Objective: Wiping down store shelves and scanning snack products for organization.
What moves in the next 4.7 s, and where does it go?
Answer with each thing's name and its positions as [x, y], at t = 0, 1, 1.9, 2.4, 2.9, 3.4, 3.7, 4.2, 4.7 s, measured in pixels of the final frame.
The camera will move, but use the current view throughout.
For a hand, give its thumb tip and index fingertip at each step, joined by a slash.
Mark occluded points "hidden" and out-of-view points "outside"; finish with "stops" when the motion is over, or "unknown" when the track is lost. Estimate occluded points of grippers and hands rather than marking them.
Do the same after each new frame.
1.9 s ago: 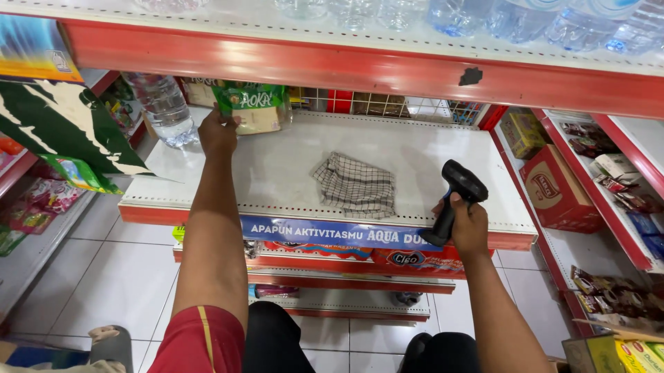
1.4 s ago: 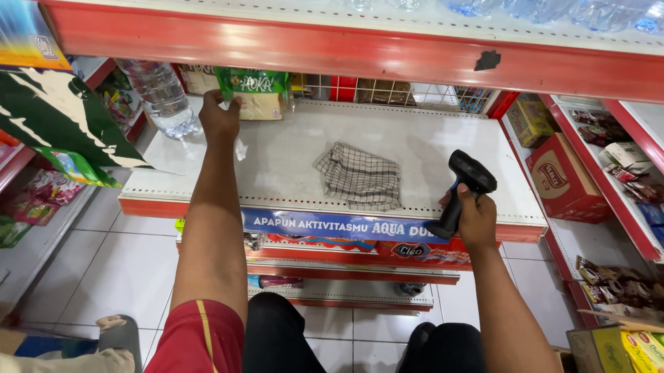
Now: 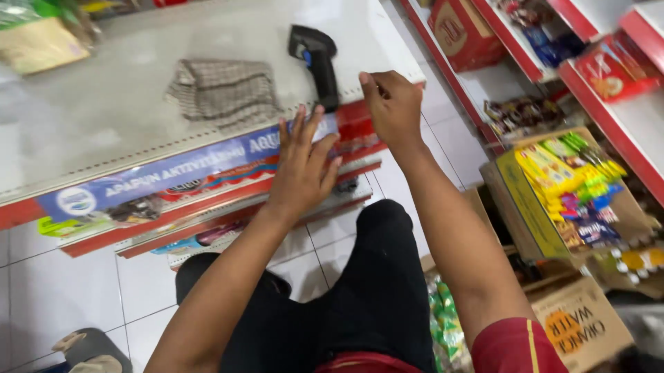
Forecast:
checkered cleaning cloth: [223, 91] [223, 91] [223, 91] [223, 91] [223, 91] [222, 139] [214, 144] [194, 139] [209, 141]
green Aoka bread packet: hidden hidden [443, 278] [318, 238] [284, 249] stops
left hand: [341, 164]/[335, 139] [446, 293]/[437, 285] [443, 257]/[426, 253] [318, 240]/[332, 232] [268, 247]/[281, 241] [270, 244]/[283, 238] [271, 242]/[287, 239] stops
right hand: [363, 82]/[366, 88] [407, 342]/[406, 339] [445, 280]/[447, 275] [322, 273]/[323, 243] [227, 142]/[231, 111] [235, 176]/[217, 154] [231, 176]/[211, 153] [180, 147]/[169, 116] [218, 179]/[168, 145]

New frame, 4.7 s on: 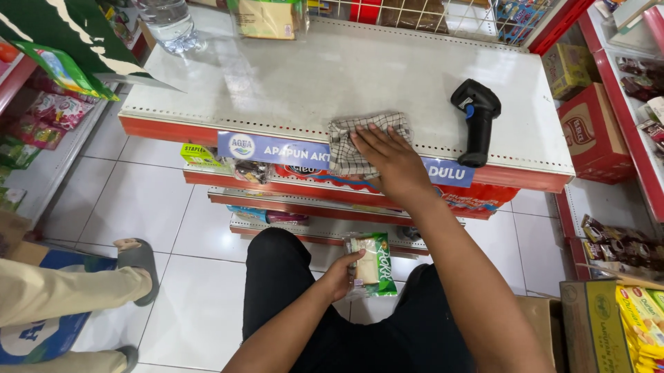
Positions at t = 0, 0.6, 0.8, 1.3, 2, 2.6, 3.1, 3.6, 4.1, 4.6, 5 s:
black handheld barcode scanner: [478, 117] [478, 117] [478, 117] [478, 117] [478, 117] [478, 117] [478, 117] [478, 117] [480, 107] [498, 111] [424, 246]
checkered cleaning cloth: [365, 143] [416, 159] [423, 181] [380, 256] [448, 275] [401, 269] [361, 293] [391, 92] [388, 103] stops
green Aoka bread packet: [370, 264] [373, 266] [376, 267] [371, 294] [396, 282] [372, 297] [356, 256] [340, 247] [350, 256] stops
left hand: [363, 250]/[371, 255] [365, 253]/[369, 252] [368, 254]/[370, 251] [375, 268]/[383, 269] [388, 266]/[403, 263] [369, 265]/[397, 280] [337, 227]/[372, 241] [315, 221]/[346, 224] [346, 239]/[350, 237] [340, 234]/[350, 241] [341, 232]/[352, 239]
right hand: [367, 179]/[353, 135] [417, 160]/[418, 151] [418, 182]/[422, 172] [382, 281]/[383, 246] [450, 285]/[452, 269] [408, 297]/[412, 260] [372, 304]/[366, 278] [377, 130]/[393, 92] [470, 133]/[524, 127] [494, 140]/[497, 154] [430, 262]/[429, 249]

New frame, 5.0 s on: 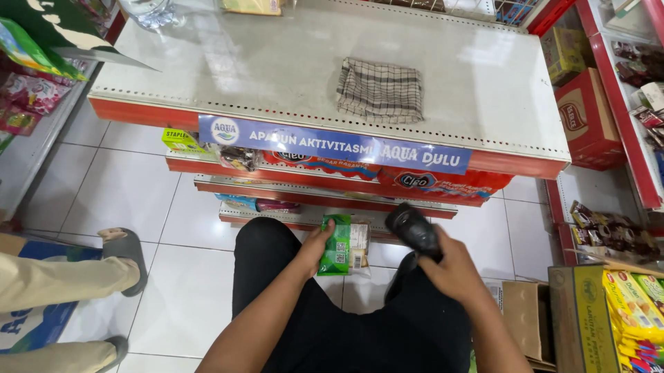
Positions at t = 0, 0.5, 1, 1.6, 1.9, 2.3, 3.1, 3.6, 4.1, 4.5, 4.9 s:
black handheld barcode scanner: [417, 234] [388, 273] [488, 117] [477, 105] stops
green Aoka bread packet: [343, 247] [344, 247] [353, 254] [342, 257] [346, 235] [359, 116] outside outside outside outside outside
left hand: [333, 221]/[344, 227] [332, 221]/[342, 224] [337, 229]/[348, 229] [319, 231]/[336, 226] [312, 209]/[338, 208] [320, 140]/[310, 107] [230, 16]/[219, 3] [227, 17]/outside [230, 16]/outside [227, 7]/[211, 7] [298, 80]/[283, 58]
right hand: [423, 250]/[421, 237] [405, 291]/[398, 271] [474, 143]/[500, 111] [422, 183]/[445, 135] [360, 270]/[366, 223] [374, 143]/[377, 127] [356, 109]/[374, 80] stops

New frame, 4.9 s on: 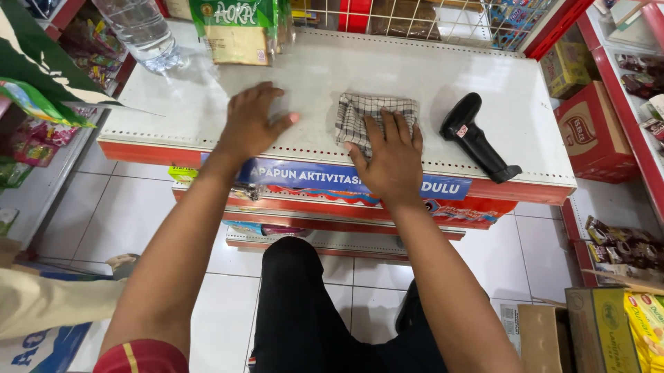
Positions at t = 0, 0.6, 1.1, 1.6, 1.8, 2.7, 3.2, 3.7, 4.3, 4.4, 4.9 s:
green Aoka bread packet: hidden hidden hidden hidden outside outside outside outside outside outside [480, 281]
left hand: [295, 119]/[280, 97] [318, 148]/[301, 124] [372, 241]/[357, 192] [512, 365]/[524, 345] outside outside outside outside/[462, 372] outside/[472, 367] outside/[494, 363] [449, 293]/[443, 268]
right hand: [349, 145]/[368, 117] [344, 193]/[365, 143] [424, 260]/[434, 231] outside outside outside outside outside outside outside [484, 288]/[475, 280]

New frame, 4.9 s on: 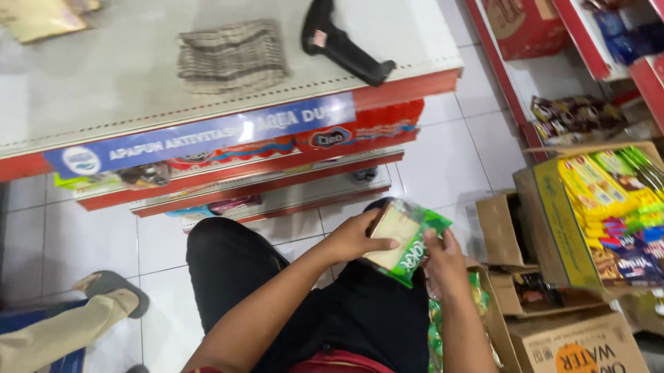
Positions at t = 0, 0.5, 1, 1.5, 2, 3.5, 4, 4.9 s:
checkered cleaning cloth: [232, 58] [232, 58] [234, 56] [300, 169] [336, 221] [339, 206] [300, 196] [194, 28]
green Aoka bread packet: [405, 240] [251, 223] [268, 230] [271, 233] [269, 222] [259, 213] [255, 227] [234, 222]
left hand: [396, 248]/[392, 221] [276, 224]/[270, 211] [297, 232]/[283, 220] [295, 223]/[291, 216] [289, 219]/[290, 210] [256, 201]/[291, 203] [256, 204]/[295, 206] [247, 198]/[279, 196]
right hand: [435, 228]/[427, 222] [231, 143]/[231, 123] [215, 88]/[223, 65] [310, 156]/[300, 160] [334, 228]/[337, 211] [335, 207]/[331, 197] [300, 215]/[298, 185] [184, 90]/[173, 34]

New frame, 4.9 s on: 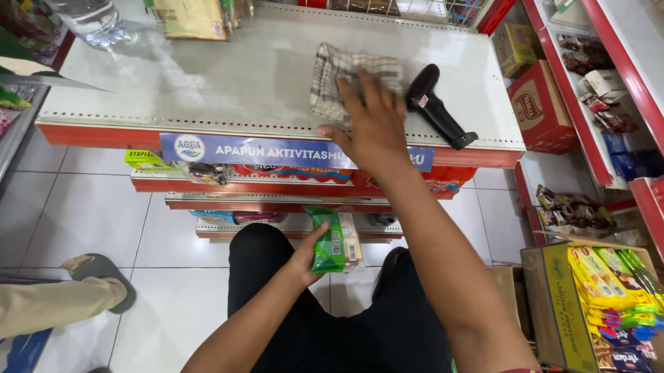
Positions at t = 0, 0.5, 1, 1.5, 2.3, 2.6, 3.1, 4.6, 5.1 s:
black handheld barcode scanner: [436, 108] [431, 103] [397, 260] [429, 222] [439, 84] [431, 85] stops
green Aoka bread packet: [334, 240] [336, 248] [338, 244] [337, 243] [321, 257] [310, 241] [287, 148] [184, 15] [180, 11]
left hand: [321, 221]/[342, 224] [328, 238]/[330, 229] [329, 219]/[335, 220] [319, 219]/[330, 221] [295, 236]/[312, 233] [283, 217]/[301, 207] [234, 130]/[273, 126] [170, 36]/[152, 25] [168, 36]/[147, 16]
right hand: [335, 126]/[345, 86] [426, 123]/[453, 90] [408, 272]/[404, 251] [432, 250]/[433, 223] [433, 109]/[454, 77] [416, 121]/[433, 84] [323, 163]/[309, 127] [278, 91]/[284, 79] [277, 91]/[282, 81]

